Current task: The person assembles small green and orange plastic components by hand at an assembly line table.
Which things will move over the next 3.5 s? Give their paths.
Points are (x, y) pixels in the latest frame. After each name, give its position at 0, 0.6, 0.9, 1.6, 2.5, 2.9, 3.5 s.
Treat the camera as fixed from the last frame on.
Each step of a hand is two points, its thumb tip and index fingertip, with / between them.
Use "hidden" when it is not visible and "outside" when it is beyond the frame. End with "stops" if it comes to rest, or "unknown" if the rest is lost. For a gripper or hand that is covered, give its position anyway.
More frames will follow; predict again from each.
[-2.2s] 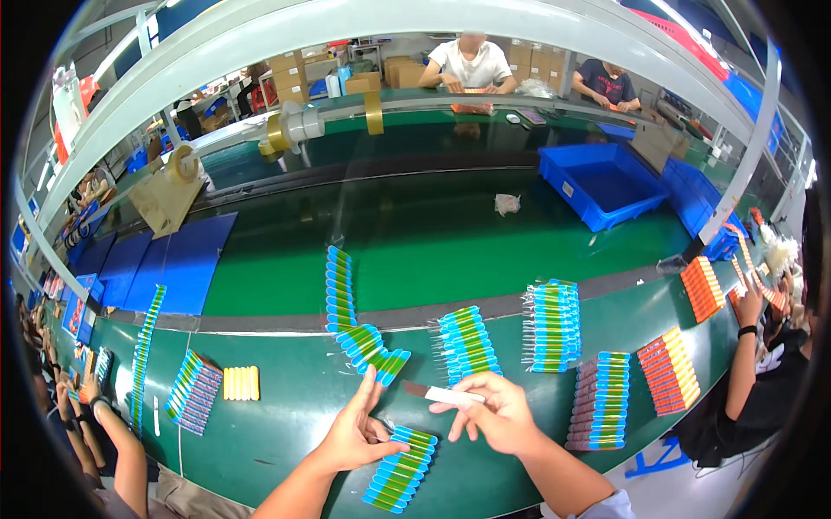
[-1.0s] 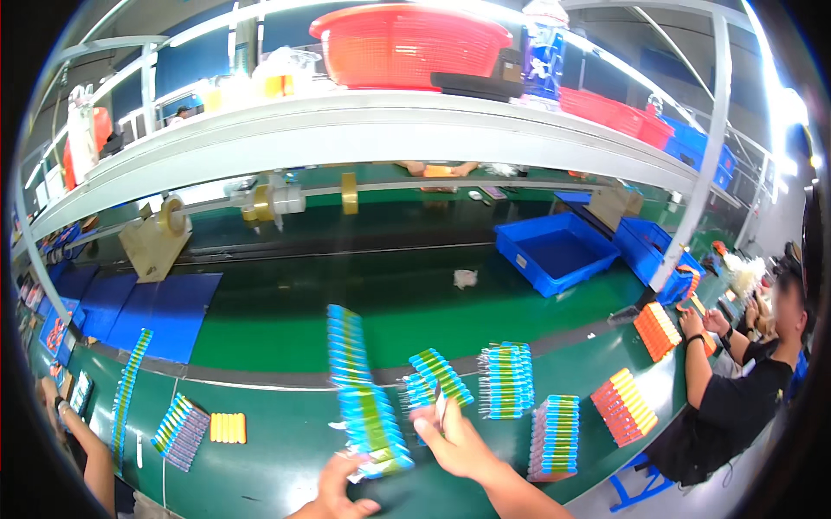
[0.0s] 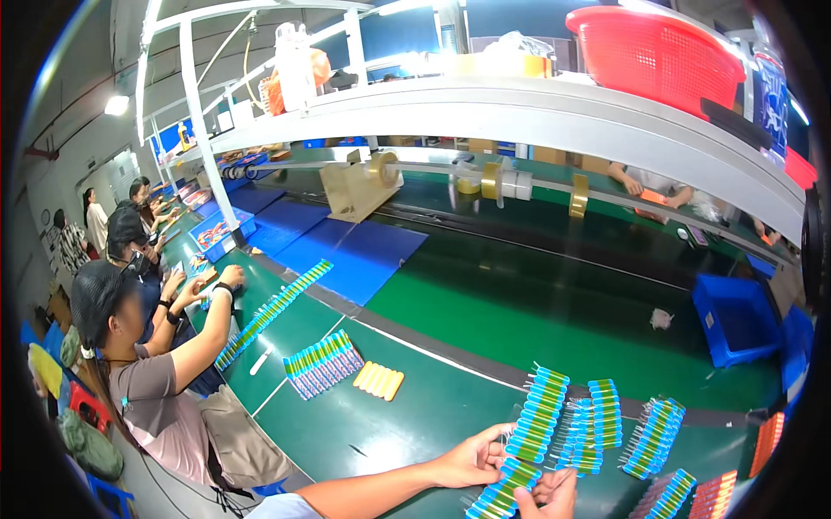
small white-handled knife: (574, 471) (586, 467) (576, 469) (553, 473) (574, 454) (559, 470) (558, 471)
long blue-green taped strip of plastic pieces: (530, 439) (534, 444) (531, 439) (524, 449) (525, 404) (522, 392) (536, 409)
short blue-green taped strip of plastic pieces: hidden hidden hidden (502, 490) (504, 491) (506, 475) (494, 474)
left hand: (505, 475)/(526, 429) (508, 478)/(532, 441) (513, 468)/(513, 409) (499, 479)/(516, 442) (500, 476)/(513, 406) (501, 454)/(505, 390) (466, 475)/(516, 402)
right hand: (521, 495)/(544, 477) (538, 482)/(566, 470) (570, 472)/(577, 463) (557, 481)/(559, 477) (575, 465)/(579, 454) (556, 467)/(576, 454) (508, 486)/(519, 478)

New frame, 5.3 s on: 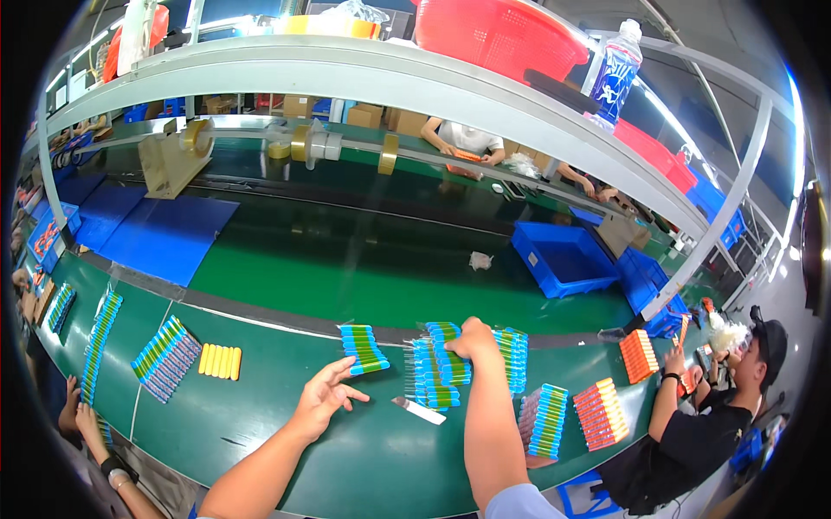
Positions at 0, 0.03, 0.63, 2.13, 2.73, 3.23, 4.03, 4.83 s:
long blue-green taped strip of plastic pieces: (364, 349) (363, 349) hidden (361, 354) (386, 379) (372, 382) (374, 393) (374, 385)
right hand: (449, 344)/(467, 328) (448, 343)/(467, 327) (438, 328)/(448, 320) (417, 396)/(434, 358) (465, 479)/(466, 479) (431, 441)/(434, 434) (420, 440)/(424, 432) (436, 425)/(443, 409)

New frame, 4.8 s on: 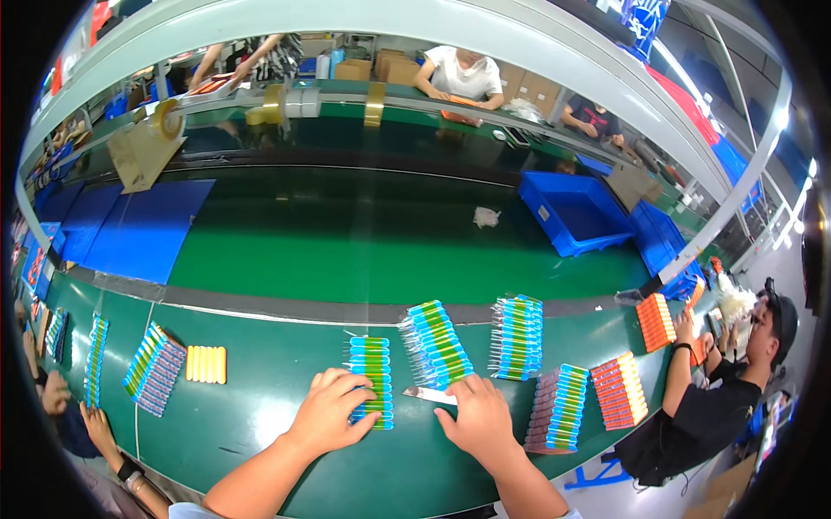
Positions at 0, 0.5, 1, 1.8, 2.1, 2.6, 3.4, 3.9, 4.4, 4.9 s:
small white-handled knife: (431, 394) (435, 413) (436, 416) (442, 433) (431, 490) (459, 452) stops
long blue-green taped strip of plastic pieces: (370, 383) (378, 377) (385, 338) stops
pile of blue-green taped strips: (438, 345) (431, 362) (432, 363) (441, 381) (441, 378) (440, 378) (433, 386) (442, 382) (453, 393) (437, 406)
left hand: (380, 418)/(375, 402) (377, 417)/(374, 401) (399, 415)/(416, 396) (428, 394)/(441, 385) (428, 390)/(441, 380) (428, 391)/(440, 381) (413, 368)/(417, 351) (432, 383)/(439, 356) (448, 418)/(470, 377) (430, 391)/(439, 378)
right hand: (446, 411)/(453, 394) (453, 423)/(447, 402) (459, 429)/(459, 398) (461, 441)/(461, 428) (447, 476)/(440, 465) (472, 435)/(466, 428) (431, 390)/(448, 354) (436, 375)/(454, 347) (477, 381)/(492, 388) (447, 397)/(458, 394)

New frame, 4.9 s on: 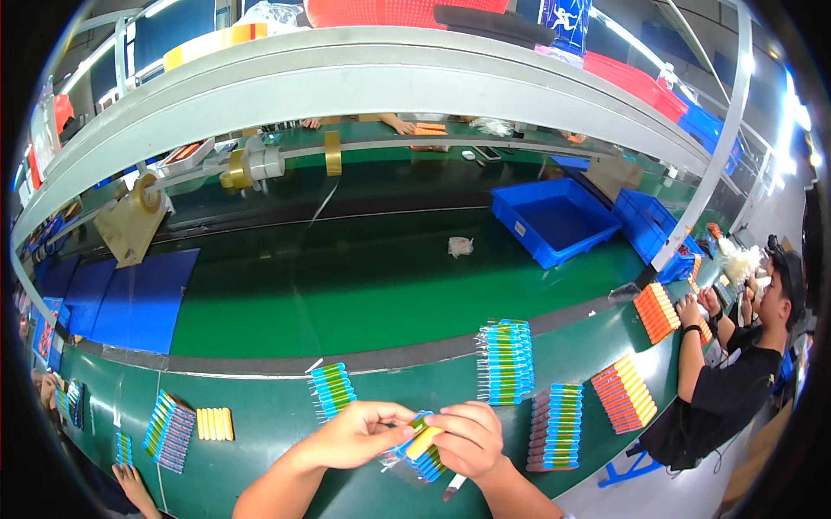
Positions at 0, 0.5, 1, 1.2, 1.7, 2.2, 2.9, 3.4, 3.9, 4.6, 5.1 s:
long blue-green taped strip of plastic pieces: (334, 393) (334, 393) (334, 393) (334, 393) (334, 393) (346, 408) (377, 472) (372, 481) (371, 479) (374, 484) (370, 463)
pile of blue-green taped strips: (422, 446) (283, 335) (430, 428) (437, 459) (395, 424) (426, 363) stops
blue-green strip with orange underside: hidden hidden hidden hidden hidden hidden (615, 391) (374, 403) (372, 404) (370, 422) (363, 396)
left hand: (412, 434)/(422, 420) (237, 328)/(250, 318) (413, 444)/(427, 427) (420, 462)/(440, 438) (376, 409)/(389, 384) (348, 428)/(340, 404) (383, 479)/(385, 453) (379, 486)/(381, 458) stops
right hand: (432, 436)/(438, 434) (541, 403)/(541, 382) (439, 436)/(454, 419) (432, 441)/(448, 423) (404, 442)/(407, 410) (434, 374)/(463, 339) (627, 387)/(633, 374) (378, 381)/(381, 371) (377, 382)/(378, 373) (377, 408)/(380, 397) (373, 403)/(378, 396)

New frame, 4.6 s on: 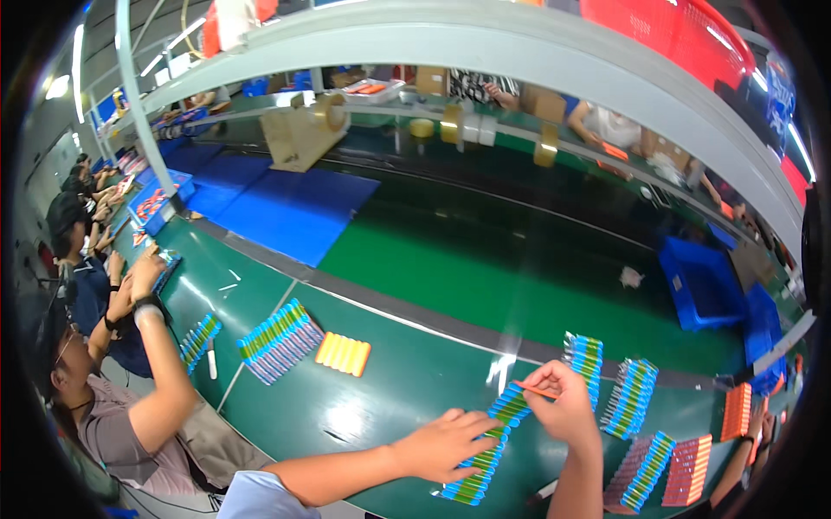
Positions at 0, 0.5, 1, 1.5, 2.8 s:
long blue-green taped strip of plastic pieces: (476, 465) (484, 442) (501, 429) (489, 432) (463, 493)
blue-green strip with orange underside: (512, 405) (511, 379) (517, 388) (508, 386) (497, 430)
blue-green strip with orange underside: hidden hidden hidden (693, 446) (542, 342)
left hand: (480, 468)/(498, 440) (477, 470)/(497, 442) (486, 474)/(504, 445) (498, 437)/(515, 407) (491, 433)/(507, 408)
right hand: (524, 394)/(534, 385) (564, 388)/(578, 383) (655, 452)/(669, 447) (701, 432)/(708, 428) (541, 335)/(546, 323)

